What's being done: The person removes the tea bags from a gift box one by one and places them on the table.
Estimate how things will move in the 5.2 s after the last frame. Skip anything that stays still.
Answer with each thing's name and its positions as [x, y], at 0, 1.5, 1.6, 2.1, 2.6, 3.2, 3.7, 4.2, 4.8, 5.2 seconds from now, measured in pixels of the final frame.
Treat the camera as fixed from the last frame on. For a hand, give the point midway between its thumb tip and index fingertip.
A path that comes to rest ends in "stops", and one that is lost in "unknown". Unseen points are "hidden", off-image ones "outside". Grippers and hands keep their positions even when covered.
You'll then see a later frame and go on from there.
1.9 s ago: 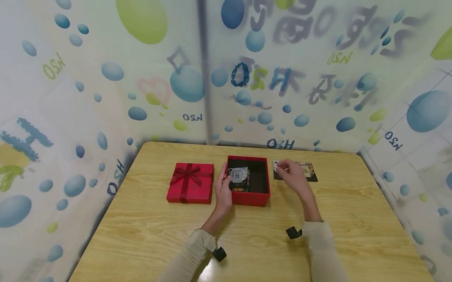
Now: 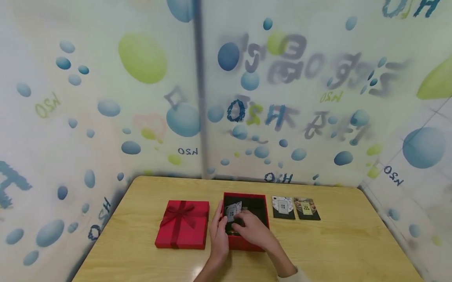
white and black tea bag: [233, 213] [233, 219] [234, 218] [244, 212] [252, 206] [265, 204] [271, 205] [277, 201] [294, 197] [304, 193]
right hand: [230, 220] [233, 217] [234, 215] [245, 207] [254, 203] [267, 199] [275, 202] [283, 198] [299, 194] [309, 192]

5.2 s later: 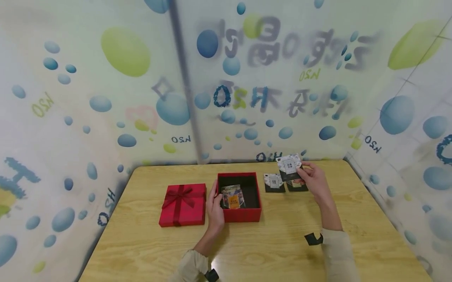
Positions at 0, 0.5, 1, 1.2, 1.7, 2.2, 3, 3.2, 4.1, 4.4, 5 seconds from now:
white and black tea bag: [290, 167] [299, 167] [307, 169] [310, 170] [317, 176] [317, 182] stops
right hand: [295, 166] [304, 167] [312, 169] [315, 171] [322, 178] [325, 186] [327, 185] [323, 182] [296, 166] [267, 167] [227, 183]

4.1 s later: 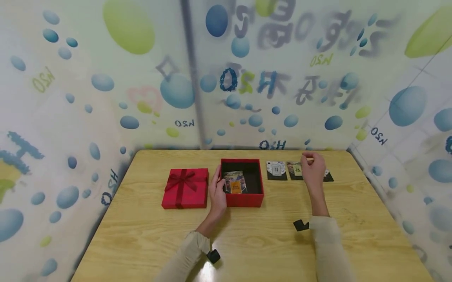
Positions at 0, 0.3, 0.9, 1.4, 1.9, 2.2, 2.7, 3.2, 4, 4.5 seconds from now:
right hand: [300, 155] [271, 154] [230, 168] [231, 178] [232, 181] [232, 181] [229, 185] [226, 184] [225, 181] [231, 176]

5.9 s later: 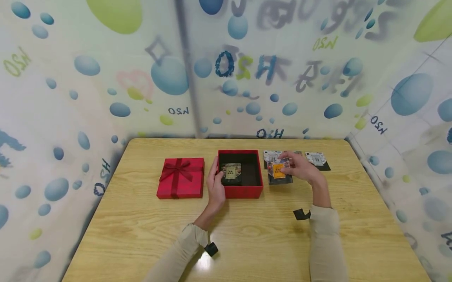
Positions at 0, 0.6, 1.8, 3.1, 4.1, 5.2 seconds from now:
orange-label tea bag: [280, 172] [279, 180] [278, 184] stops
right hand: [276, 165] [275, 173] [279, 177] [263, 160] [236, 168] [227, 173]

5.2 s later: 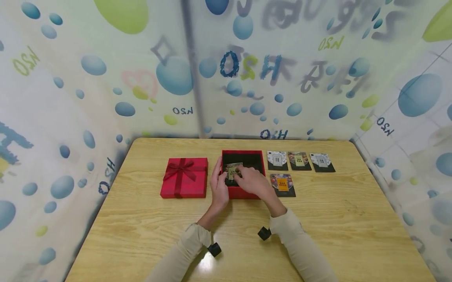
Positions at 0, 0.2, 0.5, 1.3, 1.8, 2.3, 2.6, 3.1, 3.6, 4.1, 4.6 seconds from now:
pale green-label tea bag: [233, 174] [233, 173] [233, 174] [232, 172] [231, 170] [231, 175] [231, 176] [235, 172] [248, 167] [268, 167] [274, 169]
right hand: [231, 173] [231, 173] [231, 173] [230, 171] [229, 169] [229, 168] [228, 171] [232, 165] [247, 155] [267, 154] [273, 155]

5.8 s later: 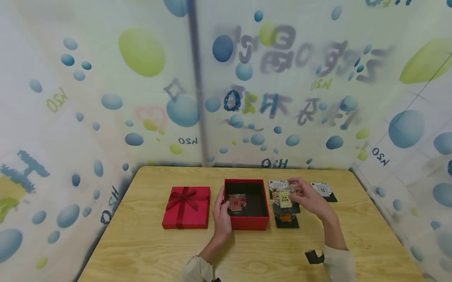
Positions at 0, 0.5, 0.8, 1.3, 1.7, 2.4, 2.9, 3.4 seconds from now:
pale green-label tea bag: [285, 201] [300, 203] [306, 209] [310, 214] stops
right hand: [284, 187] [297, 194] [302, 198] [310, 204] [313, 206] [305, 196] [270, 186] [253, 193]

